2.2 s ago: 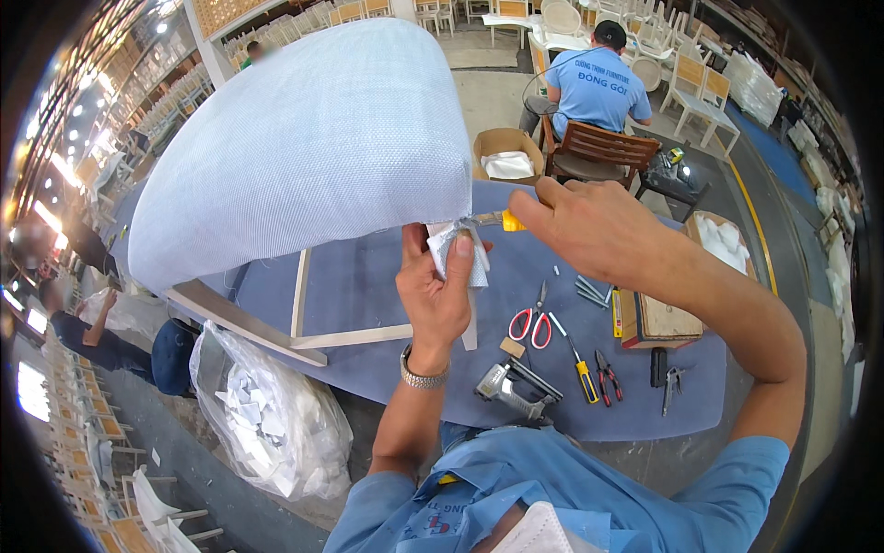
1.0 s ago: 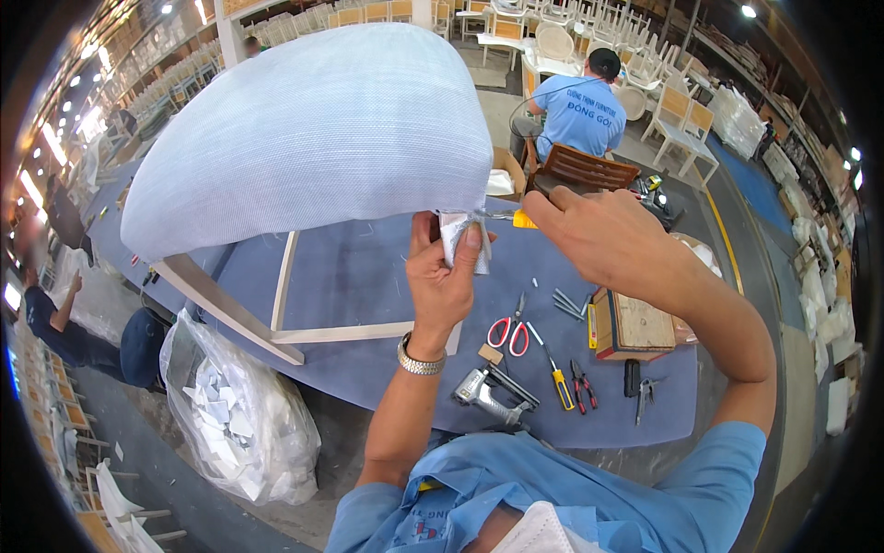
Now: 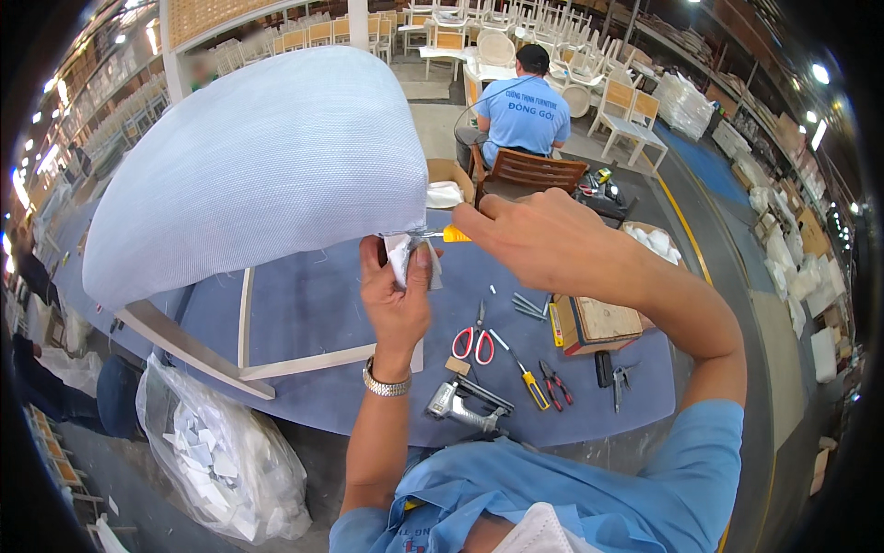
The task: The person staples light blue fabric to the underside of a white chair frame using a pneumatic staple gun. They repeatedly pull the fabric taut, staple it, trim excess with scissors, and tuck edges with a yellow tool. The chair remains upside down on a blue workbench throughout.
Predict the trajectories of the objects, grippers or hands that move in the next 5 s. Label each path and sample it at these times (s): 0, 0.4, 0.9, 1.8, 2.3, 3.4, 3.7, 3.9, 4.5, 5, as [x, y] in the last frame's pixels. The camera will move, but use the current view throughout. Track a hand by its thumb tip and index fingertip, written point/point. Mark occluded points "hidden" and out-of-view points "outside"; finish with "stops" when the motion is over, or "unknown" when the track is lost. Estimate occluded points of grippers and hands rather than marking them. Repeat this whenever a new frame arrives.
white chair with light blue upholstered seat: [269, 200] [269, 200] [269, 200] [269, 200] [269, 200] [269, 200] [269, 200] [269, 200] [269, 200] [255, 227]
yellow utility knife: [456, 234] [456, 233] [458, 227] [468, 228] [474, 225] [469, 226] [531, 285] [516, 353] stops
light blue fabric scrap: [410, 260] [409, 259] [411, 260] [418, 265] [414, 258] [413, 270] [376, 358] [374, 433] [337, 457] [170, 446]
left hand: [425, 251]/[433, 251] [426, 251]/[432, 249] [425, 252]/[434, 256] [429, 253]/[438, 257] [431, 252]/[431, 252] [420, 264]/[429, 262] [374, 353]/[384, 349] [372, 425]/[383, 430] [340, 454]/[339, 452] [175, 440]/[172, 453]
right hand: [509, 243]/[487, 221] [502, 240]/[485, 220] [490, 232]/[469, 212] [500, 228]/[484, 213] [502, 231]/[485, 215] [503, 234]/[488, 216] [520, 299]/[518, 285] [514, 361]/[514, 353] [454, 257]/[449, 241] [498, 260]/[488, 239]

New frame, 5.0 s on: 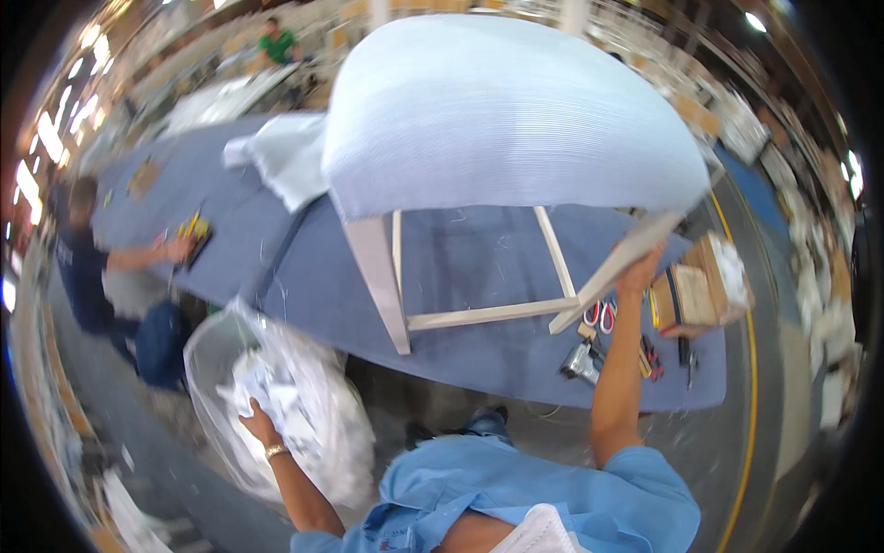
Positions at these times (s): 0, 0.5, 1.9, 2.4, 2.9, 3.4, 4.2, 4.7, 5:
white chair with light blue upholstered seat: [497, 173] [489, 152] [530, 146] [518, 157] [495, 141] [508, 168] [493, 156] [505, 154] [514, 160]
left hand: [256, 398]/[245, 412] [279, 193]/[279, 158] [670, 209]/[681, 141] [672, 199]/[672, 184] [652, 131]/[628, 84] [652, 204]/[655, 139] [353, 207]/[347, 202] [367, 217]/[362, 208] [370, 224]/[367, 219]
right hand: [659, 245]/[646, 227] [651, 240]/[621, 234] [636, 237]/[609, 236] [624, 238]/[602, 239] [620, 240]/[601, 236] [625, 238]/[608, 241] [679, 192]/[641, 175] [701, 230]/[675, 201] [691, 236]/[671, 213]

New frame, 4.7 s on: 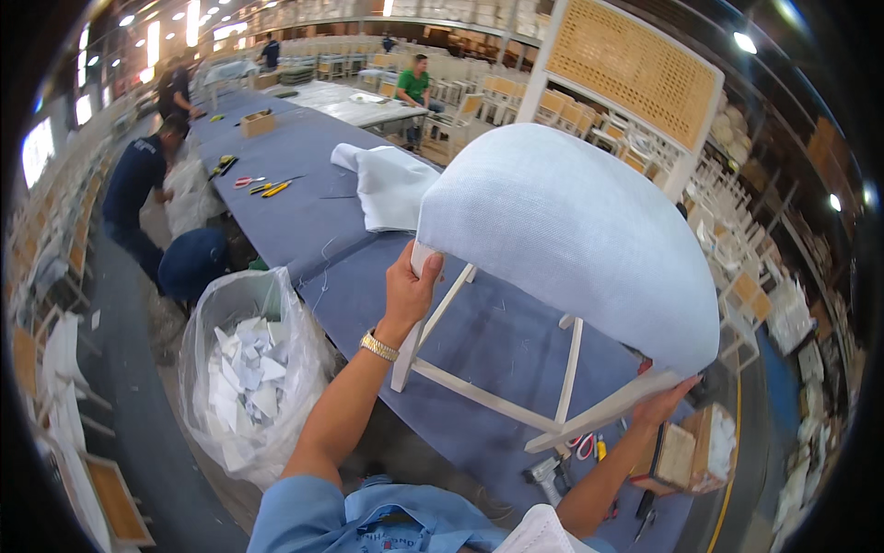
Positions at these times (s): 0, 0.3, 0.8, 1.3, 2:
white chair with light blue upholstered seat: [559, 256] [564, 264] [570, 277] [521, 295] [559, 205]
left hand: [439, 252]/[437, 247] [438, 259]/[436, 257] [435, 256]/[433, 253] [400, 277]/[404, 273] [527, 101]/[515, 81]
right hand: [700, 379]/[688, 350] [690, 383]/[680, 360] [689, 370]/[666, 352] [690, 405]/[682, 382] [695, 208]/[696, 210]

